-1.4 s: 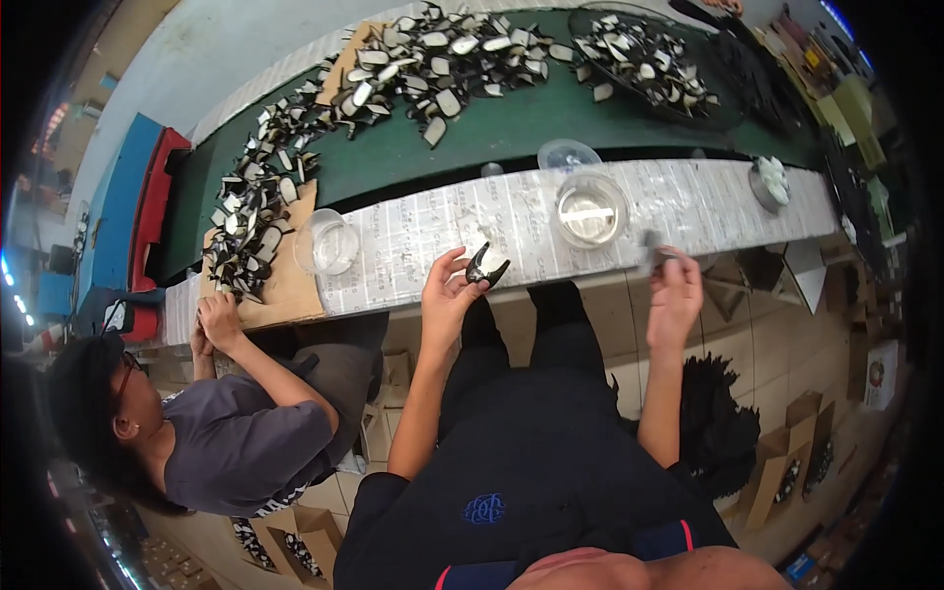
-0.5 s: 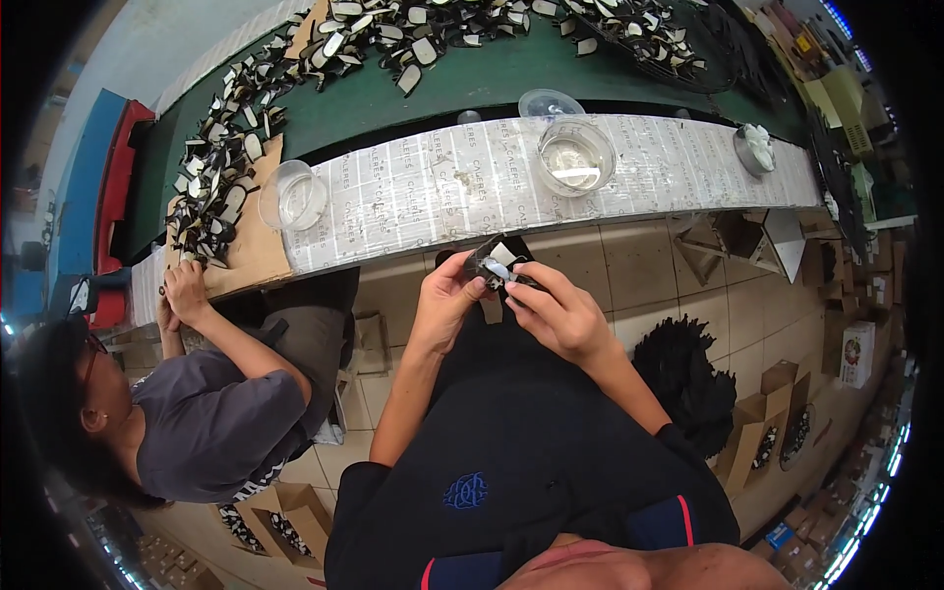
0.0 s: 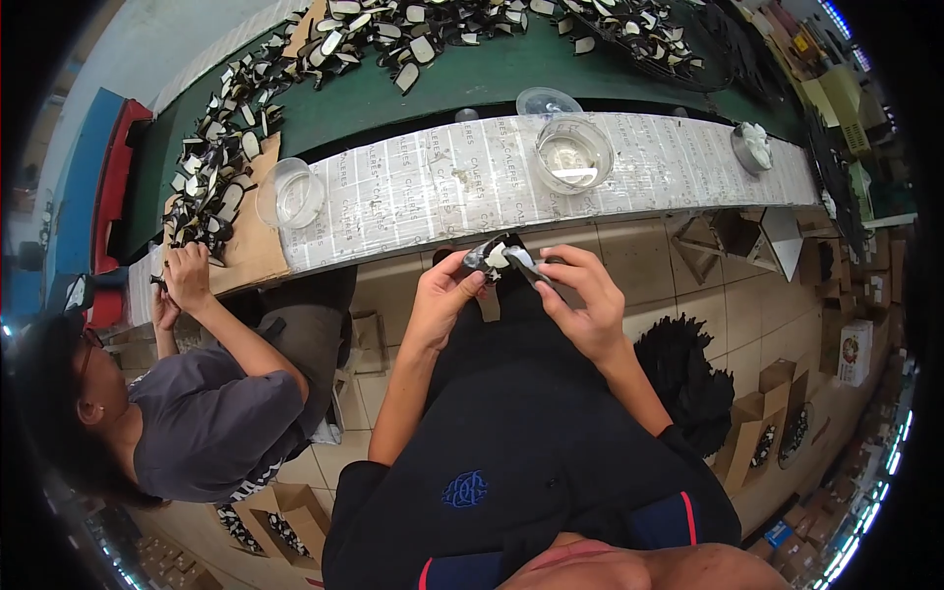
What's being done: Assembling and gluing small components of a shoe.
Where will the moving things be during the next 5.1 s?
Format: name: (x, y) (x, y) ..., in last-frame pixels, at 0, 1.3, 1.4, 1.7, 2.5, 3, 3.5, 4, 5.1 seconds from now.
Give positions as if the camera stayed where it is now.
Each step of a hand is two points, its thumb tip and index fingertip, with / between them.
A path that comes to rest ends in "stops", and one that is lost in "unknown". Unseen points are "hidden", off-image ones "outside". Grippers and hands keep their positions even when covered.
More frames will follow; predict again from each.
black shoe heel piece with white inside: (493, 257) (485, 265) (485, 266) (485, 266) (486, 271) (457, 230) outside hidden hidden
metal clip applicator with white pad: (527, 263) (511, 277) (509, 277) (523, 264) (506, 279) (622, 153) (611, 137) stops
left hand: (485, 277)/(486, 254) (471, 277)/(481, 261) (472, 278)/(481, 261) (471, 277)/(480, 264) (478, 286)/(485, 268) (440, 236)/(450, 224) outside (454, 29)/(454, 8) (429, 56)/(431, 40)
right hand: (542, 284)/(548, 265) (528, 296)/(530, 274) (525, 298)/(526, 276) (536, 286)/(538, 267) (520, 307)/(522, 284) (640, 160)/(636, 154) (623, 140)/(622, 138) stops

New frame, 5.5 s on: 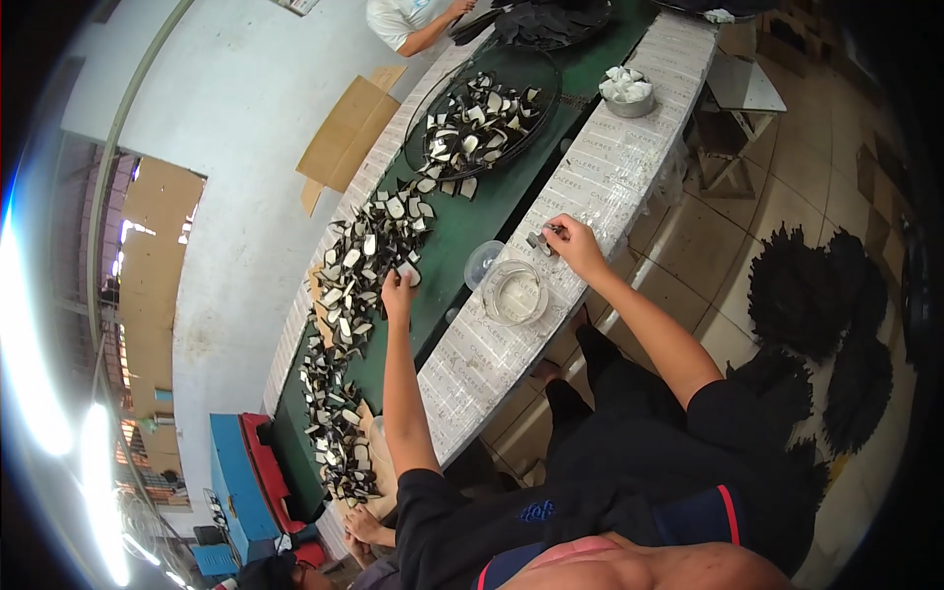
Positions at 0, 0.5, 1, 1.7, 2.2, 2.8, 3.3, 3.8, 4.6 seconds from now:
metal clip applicator with white pad: (543, 240) (549, 234) (560, 322) (509, 420) (508, 422) (508, 413) (504, 402) (507, 405) (513, 384)
black shoe heel piece with white inside: (406, 274) (464, 341) (473, 377) (511, 407) stops
left hand: (411, 277)/(408, 272) (479, 351)/(453, 337) (473, 380)/(468, 372) (508, 425)/(500, 407) (507, 425)/(500, 407) (511, 424)/(502, 407) (512, 421)/(503, 406) (506, 422)/(506, 406) (502, 423)/(504, 409)
right hand: (546, 233)/(549, 231) (553, 223)/(554, 221) (574, 310)/(571, 303) (531, 432)/(513, 426) (529, 428)/(515, 420) (529, 417)/(514, 409) (524, 408)/(510, 398) (524, 411)/(513, 398) (529, 395)/(518, 382)

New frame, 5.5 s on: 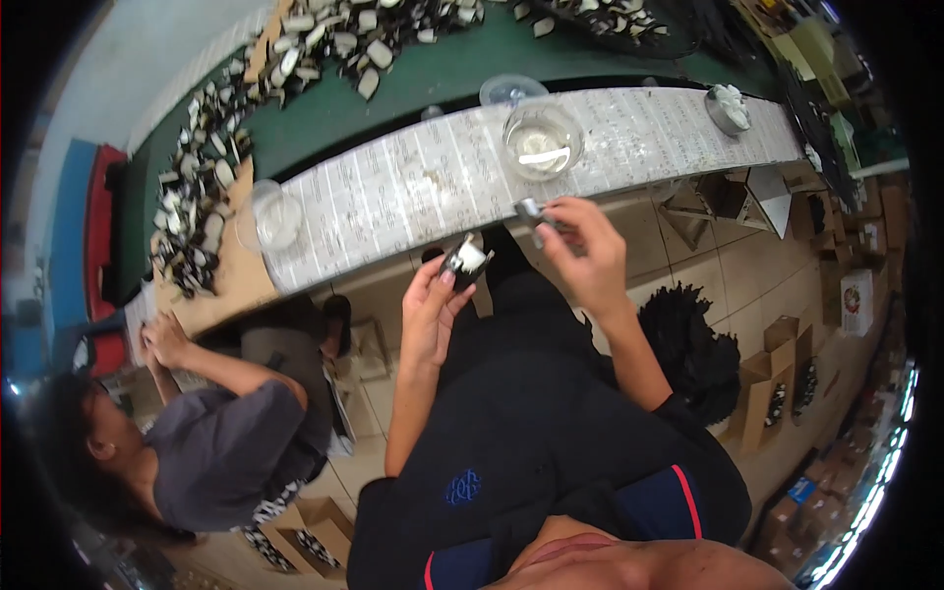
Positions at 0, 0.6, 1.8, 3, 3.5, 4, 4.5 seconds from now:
metal clip applicator with white pad: (533, 215) (586, 116) (587, 118) (602, 139) (598, 139) (592, 123) (593, 124)
black shoe heel piece with white inside: (468, 260) outside hidden hidden hidden hidden hidden
heap of black and white heel pieces: (376, 32) (376, 32) (376, 32) (376, 32) (380, 39) (431, 52) (409, 70)
left hand: (445, 274)/(451, 259) outside (417, 78)/(412, 64) outside outside (415, 26)/(416, 30) outside
right hand: (549, 225)/(557, 208) (600, 114)/(597, 115) (608, 119)/(607, 121) (619, 142)/(619, 140) (620, 143)/(622, 140) (609, 126)/(609, 122) (611, 129)/(611, 127)

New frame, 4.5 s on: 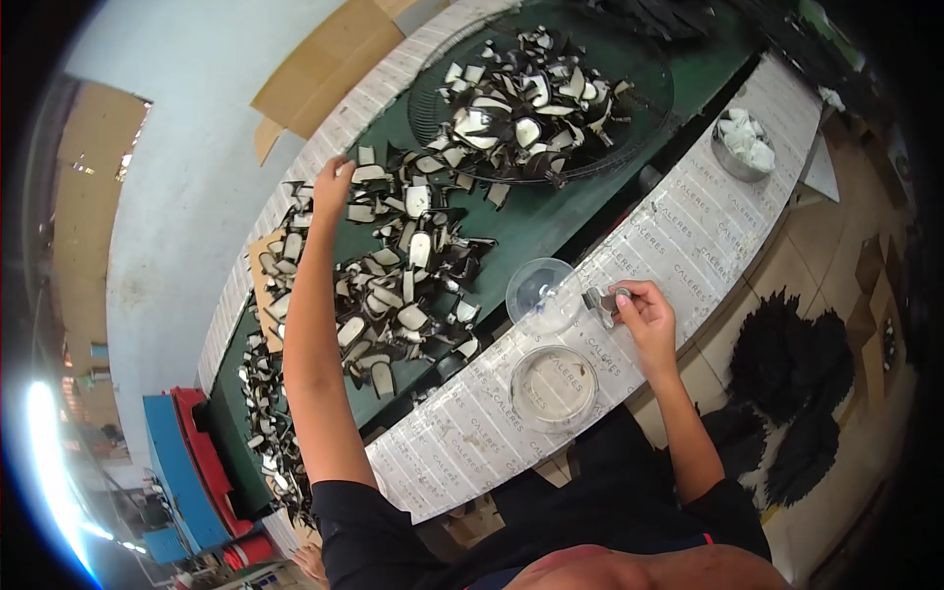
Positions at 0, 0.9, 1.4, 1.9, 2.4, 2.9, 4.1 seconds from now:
heap of black and white heel pieces: (406, 288) (430, 282) (417, 303) (395, 295) (414, 291) (423, 297) (423, 297)
left hand: (365, 161)/(358, 156) (487, 203)/(452, 180) (450, 224)/(451, 221) (488, 199)/(467, 187) (456, 242)/(449, 234) (369, 172)/(357, 167) (449, 186)/(432, 174)
right hand: (625, 299)/(625, 291) (620, 293)/(620, 288) (617, 285)/(616, 284) (617, 286)/(616, 285) (612, 282)/(609, 279) (621, 292)/(619, 288) (621, 290)/(618, 288)

